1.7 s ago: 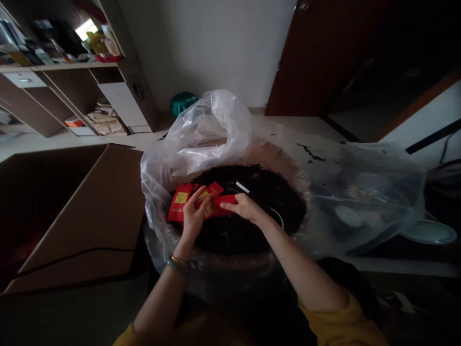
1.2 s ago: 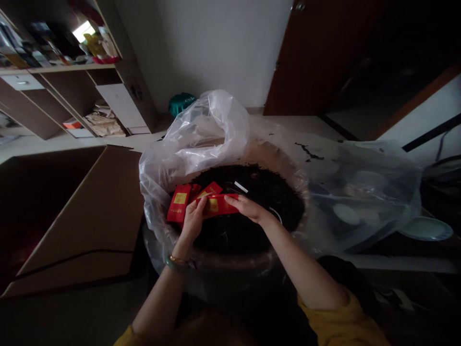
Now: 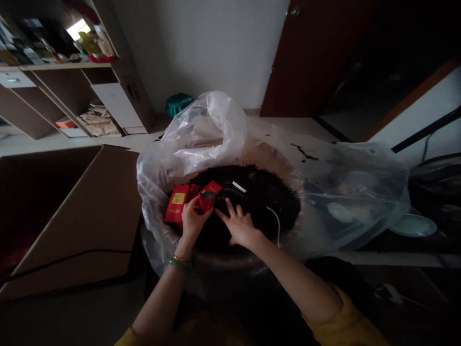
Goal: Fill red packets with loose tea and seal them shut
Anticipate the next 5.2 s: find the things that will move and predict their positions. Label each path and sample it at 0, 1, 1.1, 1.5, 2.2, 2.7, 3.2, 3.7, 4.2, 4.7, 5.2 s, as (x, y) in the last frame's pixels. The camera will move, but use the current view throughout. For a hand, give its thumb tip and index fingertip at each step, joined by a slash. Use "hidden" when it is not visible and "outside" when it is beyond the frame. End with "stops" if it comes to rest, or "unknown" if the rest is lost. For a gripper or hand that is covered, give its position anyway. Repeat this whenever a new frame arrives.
red tea packet with yellow label: (204, 202) (204, 199) (204, 200) (211, 206) (211, 206) (215, 209) (207, 205) (208, 206) (210, 208) stops
left hand: (211, 208)/(199, 197) (208, 206)/(198, 197) (208, 207)/(198, 197) (215, 212)/(208, 199) (216, 211)/(206, 199) (221, 214)/(212, 201) (214, 209)/(201, 198) (216, 211)/(205, 198) (217, 211)/(206, 198) (211, 213)/(206, 199) (211, 214)/(210, 201)
right hand: (232, 245)/(216, 210) (214, 229)/(209, 219) (217, 224)/(212, 216) (230, 183)/(230, 185) (223, 185)/(214, 188) (217, 202)/(212, 201) (229, 229)/(216, 211) (226, 203)/(220, 201) (225, 195)/(217, 195) (210, 214)/(212, 207) (212, 216)/(215, 212)

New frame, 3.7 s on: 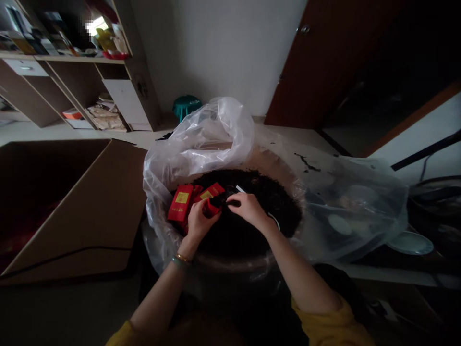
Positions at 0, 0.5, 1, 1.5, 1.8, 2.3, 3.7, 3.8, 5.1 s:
red tea packet with yellow label: (211, 208) (212, 210) (212, 209) (214, 211) (215, 210) (218, 214) (215, 212) (215, 212) (218, 216)
black handheld heat sealer with white cord: (246, 193) (246, 193) (246, 193) (246, 193) (246, 193) (246, 193) (250, 198) (249, 197) (233, 204)
left hand: (218, 212)/(208, 199) (219, 213)/(210, 199) (213, 215)/(209, 200) (213, 216)/(213, 202) (218, 215)/(213, 202) (220, 208)/(219, 200) (226, 212)/(221, 204) (226, 213)/(219, 204) (228, 216)/(225, 210)
right hand: (229, 205)/(224, 203) (229, 197)/(222, 197) (213, 215)/(216, 208) (214, 217)/(217, 214) (217, 208)/(219, 203) (224, 201)/(219, 200) (240, 199)/(242, 185) (244, 203)/(246, 190) (232, 213)/(226, 199)

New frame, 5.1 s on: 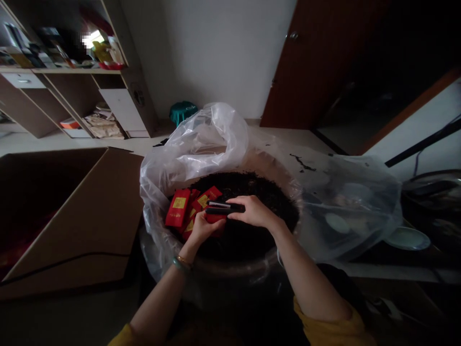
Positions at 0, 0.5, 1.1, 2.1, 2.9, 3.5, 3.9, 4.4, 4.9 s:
black handheld heat sealer with white cord: (229, 208) (229, 207) (249, 198) (249, 198) (245, 196) (228, 208) stops
left hand: (226, 220)/(222, 214) (225, 219)/(221, 212) (224, 223)/(220, 212) (227, 220)/(220, 221) (226, 219)/(222, 215) (226, 219)/(223, 216) (226, 219)/(223, 218) (227, 221)/(223, 217) (221, 212)/(220, 209)
right hand: (229, 216)/(223, 203) (229, 213)/(225, 198) (219, 220)/(215, 213) (215, 212)/(216, 207) (240, 201)/(244, 191) (226, 214)/(223, 204) stops

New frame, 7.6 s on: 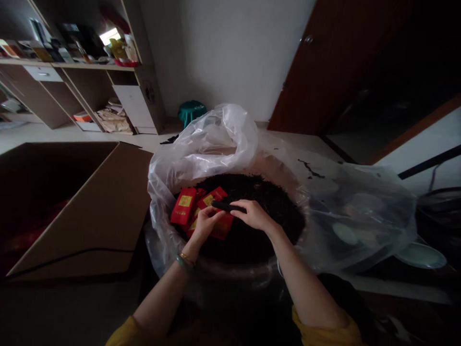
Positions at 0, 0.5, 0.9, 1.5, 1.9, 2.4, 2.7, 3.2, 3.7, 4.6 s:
red tea packet with yellow label: (222, 224) (218, 224) (219, 223) (226, 217) (27, 190) hidden hidden hidden hidden hidden
red tea packet with yellow label: (212, 198) (212, 198) (212, 198) (212, 198) (212, 198) (215, 195) (223, 201) (221, 216) (222, 206) (221, 210)
black handheld heat sealer with white cord: (230, 208) (250, 201) stops
left hand: (226, 212)/(223, 211) (217, 207)/(215, 214) (217, 206)/(215, 213) (234, 223)/(230, 215) (113, 187)/(102, 179) (208, 202)/(209, 199) (213, 208)/(216, 205) (219, 210)/(221, 207) (216, 207)/(215, 203) (208, 201)/(212, 199)
right hand: (231, 212)/(225, 205) (247, 204)/(248, 196) (235, 206)/(234, 200) (237, 195)/(234, 200) (242, 192)/(237, 194) (233, 206)/(230, 204) (231, 200)/(231, 185) (229, 203)/(222, 197) (231, 204)/(233, 207) (224, 210)/(219, 213)

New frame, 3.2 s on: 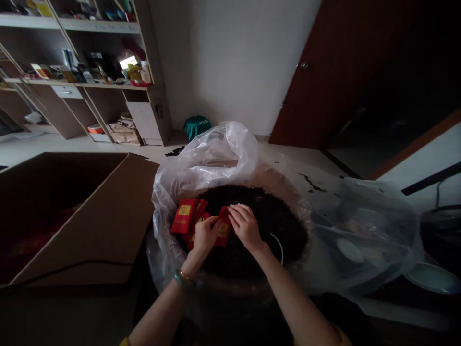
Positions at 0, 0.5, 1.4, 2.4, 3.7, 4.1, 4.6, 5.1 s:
red tea packet with yellow label: (223, 227) (223, 217) (223, 221) (223, 221) (203, 213) (209, 215) (217, 218) (218, 221)
left hand: (221, 221)/(223, 218) (218, 218)/(217, 214) (210, 212)/(214, 210) (219, 228)/(221, 213) (210, 218)/(199, 206) (214, 219)/(205, 207) (220, 225)/(216, 210) (223, 227)/(218, 212)
right hand: (231, 215)/(224, 208) (232, 215)/(234, 218) (225, 221)/(221, 224) (232, 215)/(217, 224) (219, 241)/(218, 217) (224, 243)/(218, 232) (238, 201)/(238, 199) (232, 202)/(230, 198)

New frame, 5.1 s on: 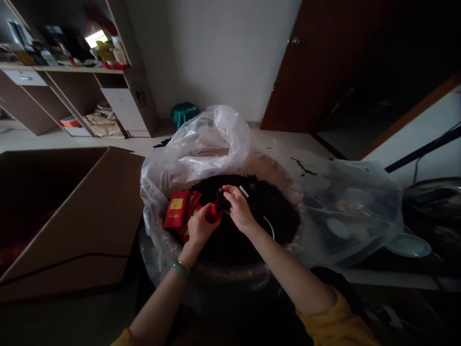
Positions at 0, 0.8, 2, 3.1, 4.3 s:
left hand: (217, 218)/(212, 203) (211, 211)/(200, 200) (218, 218)/(212, 203) (220, 220)/(211, 205) (214, 210)/(215, 213)
right hand: (224, 192)/(222, 188) (233, 233)/(222, 207) (221, 202)/(216, 193) (220, 208)/(215, 206) (221, 210)/(220, 203)

